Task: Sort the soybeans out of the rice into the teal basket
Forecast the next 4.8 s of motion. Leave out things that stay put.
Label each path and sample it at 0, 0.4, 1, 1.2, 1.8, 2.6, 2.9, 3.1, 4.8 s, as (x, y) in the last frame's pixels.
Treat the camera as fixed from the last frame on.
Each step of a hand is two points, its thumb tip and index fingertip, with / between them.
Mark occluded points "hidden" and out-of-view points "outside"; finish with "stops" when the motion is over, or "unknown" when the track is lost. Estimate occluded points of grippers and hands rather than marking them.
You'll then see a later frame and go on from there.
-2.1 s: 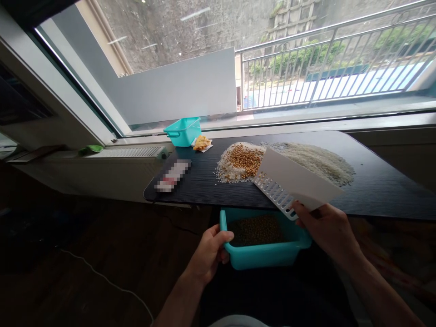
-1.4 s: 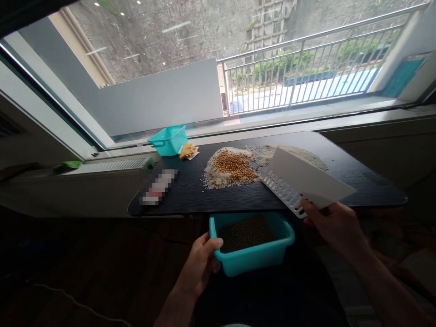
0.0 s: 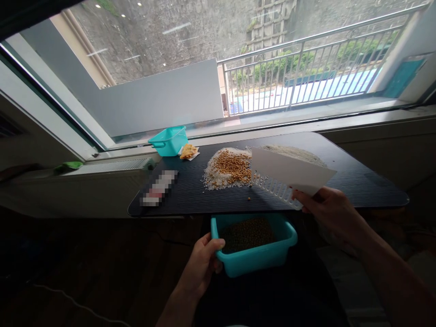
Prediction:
white slotted plastic scraper: (287, 178) (276, 184) (277, 186) (294, 166) (283, 172) (272, 180) (283, 180) (280, 183) (281, 183)
right hand: (293, 192)/(298, 202) (287, 200)/(289, 207) (288, 199)/(289, 203) (300, 180)/(303, 188) (288, 185)/(292, 194) (280, 197)/(283, 205) (290, 198)/(290, 203) (288, 201)/(288, 205) (287, 198)/(289, 203)

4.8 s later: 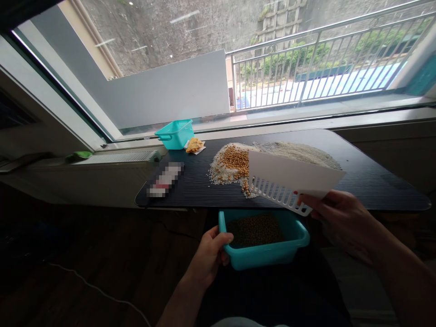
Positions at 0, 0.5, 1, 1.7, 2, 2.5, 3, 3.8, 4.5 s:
teal plastic basket with soybeans: (263, 239) (262, 239) (263, 239) (264, 238) (260, 236) (250, 237) (249, 237) stops
white slotted plastic scraper: (291, 181) (352, 156) (304, 184) (297, 187) (287, 188) (284, 183) (285, 185) (279, 189) (277, 193)
left hand: (236, 232)/(227, 238) (234, 232)/(227, 236) (236, 233)/(227, 237) (237, 232)/(229, 236) (232, 230)/(224, 233) (223, 231)/(216, 236) (222, 232)/(215, 236) (219, 233)/(213, 237) (218, 233)/(211, 236)
right hand: (297, 196)/(297, 201) (344, 180)/(356, 195) (310, 203)/(313, 209) (301, 201)/(298, 206) (291, 202)/(292, 209) (286, 200)/(286, 202) (289, 198)/(288, 203) (283, 206)/(282, 207) (285, 208)/(281, 209)

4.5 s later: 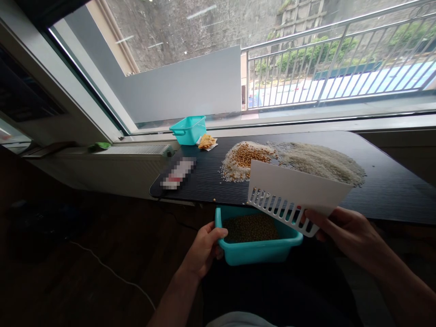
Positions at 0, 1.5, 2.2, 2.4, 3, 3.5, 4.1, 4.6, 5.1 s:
teal plastic basket with soybeans: (258, 236) (240, 233) (243, 232) (271, 240) (274, 240) stops
white slotted plastic scraper: (294, 195) (263, 196) (306, 179) (322, 181) (303, 182) (304, 187) (314, 184) (305, 184) (305, 186)
left hand: (230, 229)/(222, 232) (212, 227)/(206, 231) (216, 227)/(209, 232) (237, 228)/(229, 233) (241, 230)/(233, 235) stops
right hand: (304, 211)/(297, 211) (270, 215)/(269, 218) (302, 198)/(301, 205) (323, 198)/(322, 205) (308, 198)/(309, 207) (312, 202)/(310, 207) (318, 199)/(315, 205) (314, 198)/(308, 203) (315, 199)/(308, 205)

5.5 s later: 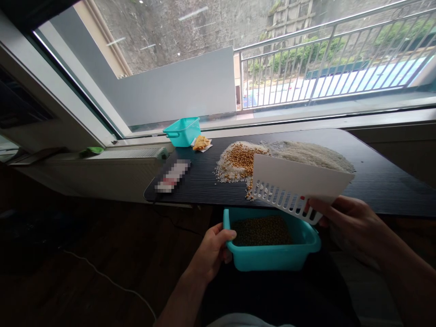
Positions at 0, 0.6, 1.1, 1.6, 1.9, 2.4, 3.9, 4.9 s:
white slotted plastic scraper: (298, 186) (293, 190) (289, 188) (289, 182) (292, 185) (288, 186) (279, 185) (297, 192)
right hand: (307, 200)/(303, 206) (304, 203)/(302, 211) (300, 200)/(298, 207) (298, 195)/(297, 202) (301, 197)/(299, 204) (297, 198)/(297, 206) (289, 199)/(289, 206) (308, 208)/(305, 215)

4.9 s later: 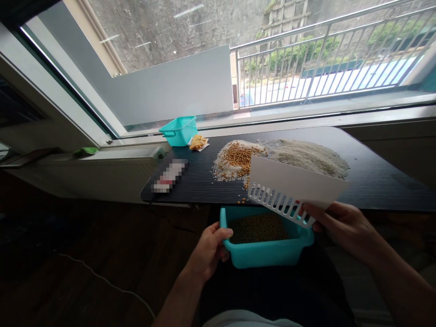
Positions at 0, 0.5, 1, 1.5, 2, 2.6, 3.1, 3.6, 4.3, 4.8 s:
teal plastic basket with soybeans: (266, 237) (266, 237) (266, 237) (266, 237) (266, 237) (244, 232) (237, 231) (250, 233) (262, 237) (263, 237)
white slotted plastic scraper: (292, 189) (298, 185) (292, 177) (284, 177) (279, 175) (250, 177) (261, 180) (274, 182) (288, 176) (280, 177)
left hand: (235, 229)/(227, 233) (236, 228)/(227, 233) (236, 227)/(227, 234) (235, 229)/(227, 234) (235, 230)/(227, 234) (216, 227)/(211, 231) (209, 225)/(203, 231) (220, 227)/(213, 232) (232, 229)/(224, 233) (232, 229)/(225, 234)
right hand: (302, 205)/(300, 211) (303, 201)/(302, 206) (296, 193)/(295, 198) (291, 192)/(292, 198) (285, 189)/(288, 198) (262, 189)/(262, 193) unknown

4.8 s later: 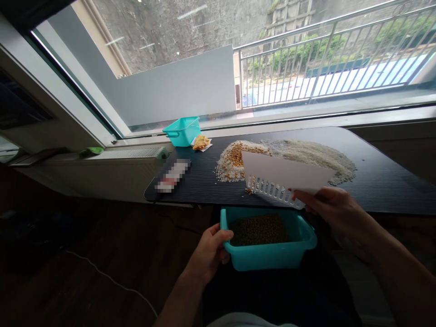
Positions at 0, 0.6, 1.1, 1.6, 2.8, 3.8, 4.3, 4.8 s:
white slotted plastic scraper: (285, 178) (283, 185) (294, 186) (291, 174) (288, 176) (292, 181) (289, 179) (286, 176)
right hand: (293, 192)/(296, 202) (293, 201)/(293, 206) (304, 206)/(301, 208) (299, 189)/(299, 198) (296, 189)/(301, 199) (300, 194)/(301, 203) (297, 192)/(299, 201) (295, 188)/(294, 196)

